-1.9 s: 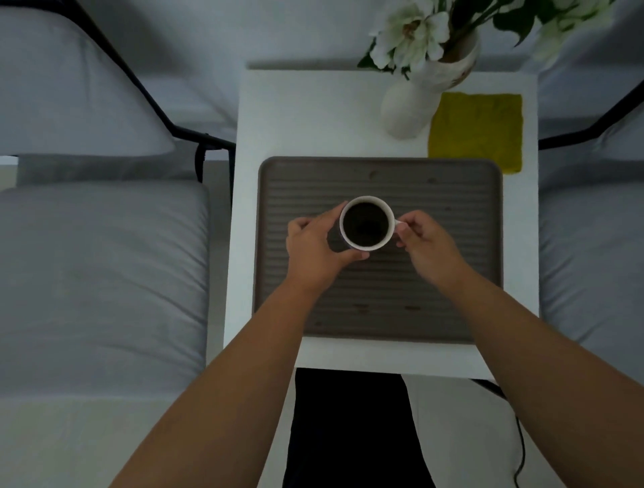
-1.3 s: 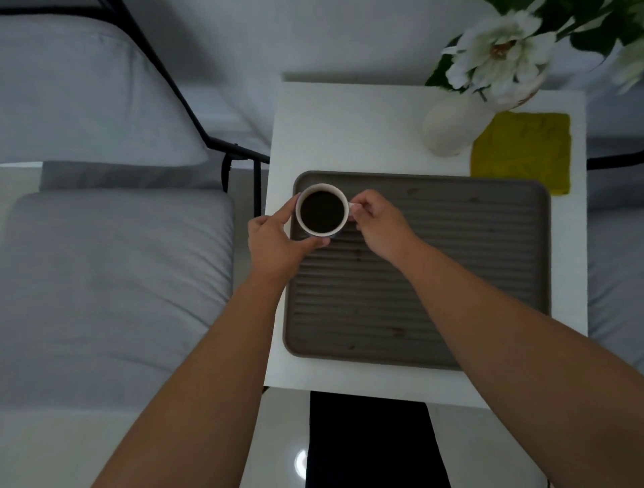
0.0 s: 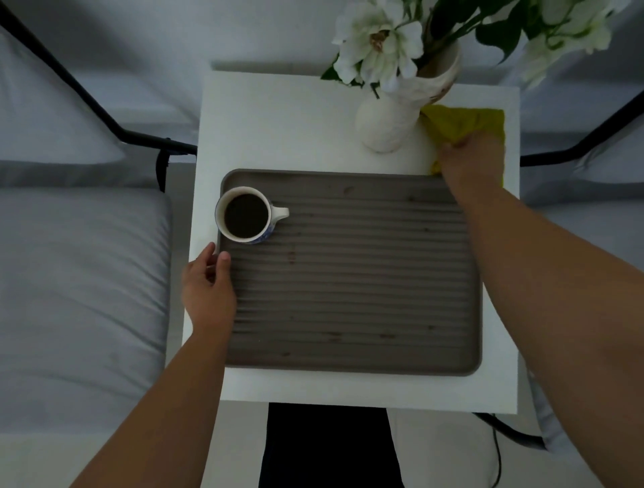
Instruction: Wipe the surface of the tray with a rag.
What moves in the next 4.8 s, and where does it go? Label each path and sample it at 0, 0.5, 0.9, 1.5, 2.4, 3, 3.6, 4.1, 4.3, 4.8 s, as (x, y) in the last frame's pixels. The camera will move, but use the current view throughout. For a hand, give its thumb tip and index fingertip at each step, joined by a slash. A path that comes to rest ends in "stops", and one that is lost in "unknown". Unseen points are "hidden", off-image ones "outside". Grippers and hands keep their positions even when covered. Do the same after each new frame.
yellow rag: (463, 136) (457, 180) (347, 201) (403, 216) (330, 238) (419, 271) (421, 276) (361, 243) (412, 254) (373, 247)
right hand: (451, 146)/(455, 159) (480, 169)/(491, 171) (306, 223)/(306, 211) (349, 233)/(366, 200) (299, 270)/(295, 241) (379, 275)/(390, 252) (396, 294)/(397, 265) (338, 269)/(333, 241) (380, 267)/(384, 243) (349, 274)/(344, 250)

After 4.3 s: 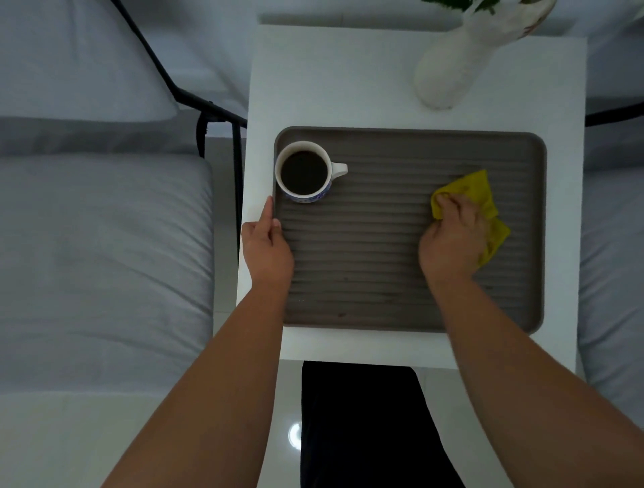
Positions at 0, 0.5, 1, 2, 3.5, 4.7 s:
yellow rag: (470, 213) (428, 207) (386, 204) (419, 243) (508, 285) (336, 299)
right hand: (439, 225)/(440, 203) (405, 233)/(399, 210) (369, 218)/(360, 196) (383, 259)/(390, 228) (496, 311)/(482, 284) (316, 329)/(303, 322)

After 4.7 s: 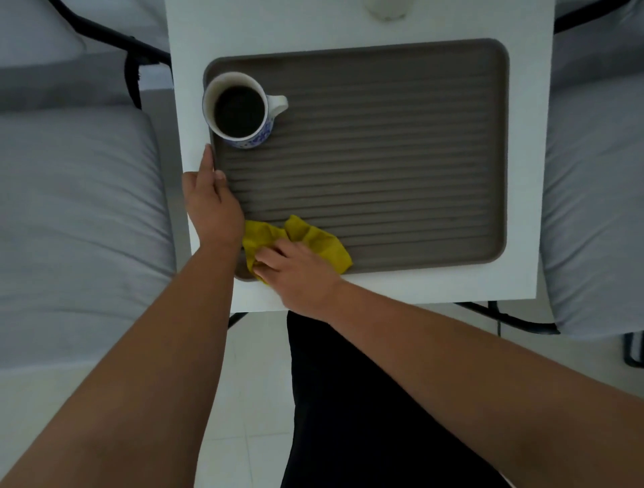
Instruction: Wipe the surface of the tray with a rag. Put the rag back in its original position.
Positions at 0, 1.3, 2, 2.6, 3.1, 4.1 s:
yellow rag: (296, 248) (466, 205) (448, 193) (265, 205) (359, 236) (424, 211)
left hand: (214, 172)/(201, 148) (215, 173)/(205, 149) (219, 173)/(212, 148) (221, 173)/(213, 149) (222, 173)/(214, 149) (421, 170)/(429, 178)
right hand: (277, 279)/(265, 274) (435, 206)/(447, 189) (427, 219)/(423, 188) (252, 235)/(234, 218) (362, 259)/(339, 263) (447, 231)/(458, 202)

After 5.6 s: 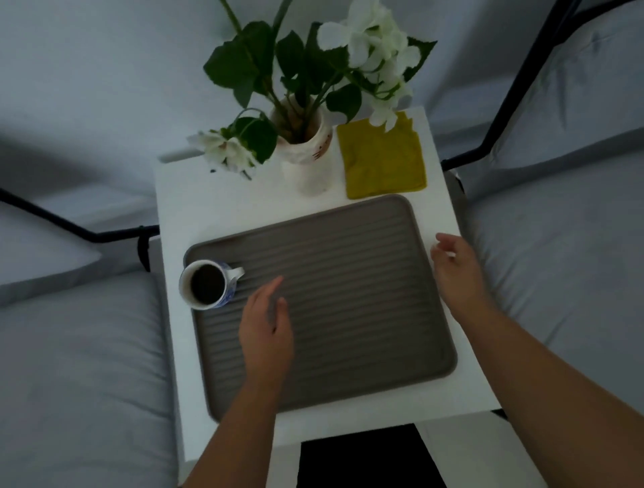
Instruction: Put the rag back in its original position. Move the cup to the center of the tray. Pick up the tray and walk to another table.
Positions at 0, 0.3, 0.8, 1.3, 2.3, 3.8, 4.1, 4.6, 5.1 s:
white and blue coffee cup: (207, 285) (207, 285) (209, 281) (268, 289) (322, 301) outside hidden hidden hidden
gray-brown ribbed tray: (318, 306) (318, 306) (318, 306) (318, 306) (316, 302) outside hidden hidden hidden
left hand: (280, 299)/(281, 277) (208, 321)/(182, 310) (224, 305)/(191, 283) (271, 321)/(242, 287) (203, 347)/(192, 336) outside/(459, 459) unknown
right hand: (435, 248)/(433, 235) (393, 271)/(389, 252) (236, 273)/(233, 262) (295, 289)/(286, 282) (425, 296)/(438, 274) outside unknown

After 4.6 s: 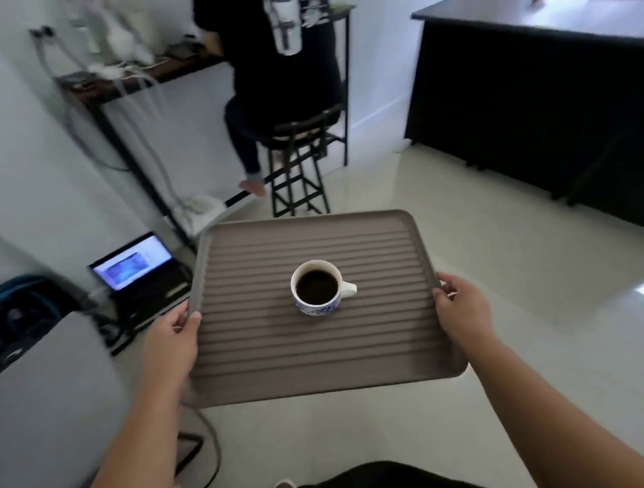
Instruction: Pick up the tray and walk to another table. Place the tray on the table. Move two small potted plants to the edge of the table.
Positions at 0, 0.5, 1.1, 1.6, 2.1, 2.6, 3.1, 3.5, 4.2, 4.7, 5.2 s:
white and blue coffee cup: (317, 288) (523, 221) outside outside outside outside stops
gray-brown ribbed tray: (320, 305) (517, 235) outside outside outside outside outside outside stops
left hand: (198, 319)/(189, 307) (407, 206)/(401, 195) (569, 119)/(569, 114) outside outside outside outside outside outside outside outside
right hand: (436, 291)/(432, 274) outside outside outside outside outside outside outside outside outside outside

